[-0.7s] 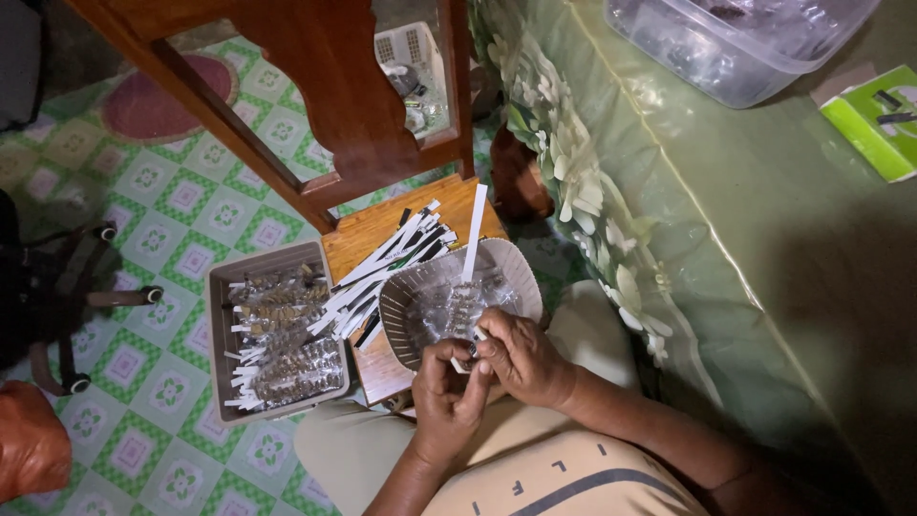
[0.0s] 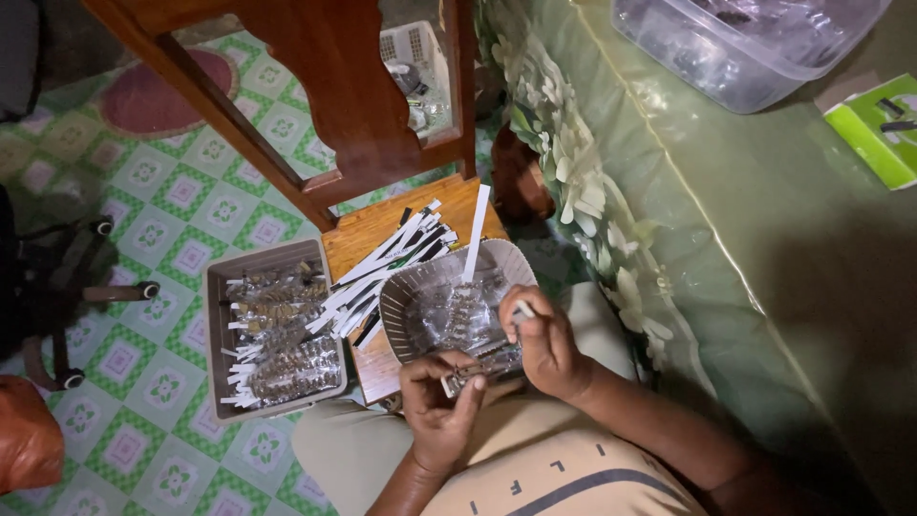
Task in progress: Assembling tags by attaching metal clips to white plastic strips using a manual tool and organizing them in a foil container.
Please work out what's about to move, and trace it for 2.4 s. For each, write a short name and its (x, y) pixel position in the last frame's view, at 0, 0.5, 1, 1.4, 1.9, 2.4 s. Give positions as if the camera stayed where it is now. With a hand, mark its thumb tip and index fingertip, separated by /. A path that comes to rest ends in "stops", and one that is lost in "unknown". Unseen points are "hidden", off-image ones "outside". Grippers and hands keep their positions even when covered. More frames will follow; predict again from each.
small metal stapler: (494, 360) (529, 362) (498, 369) (467, 366) (473, 359) (477, 377)
left hand: (478, 377)/(448, 379) (482, 381)/(448, 361) (471, 360)/(472, 321) (422, 321)/(452, 305) (443, 328)/(471, 333) (445, 334)/(464, 316)
right hand: (530, 319)/(514, 331) (618, 397)/(561, 357) (542, 466)/(528, 412) (512, 458)/(474, 406) (481, 332)/(476, 304) (463, 329)/(458, 313)

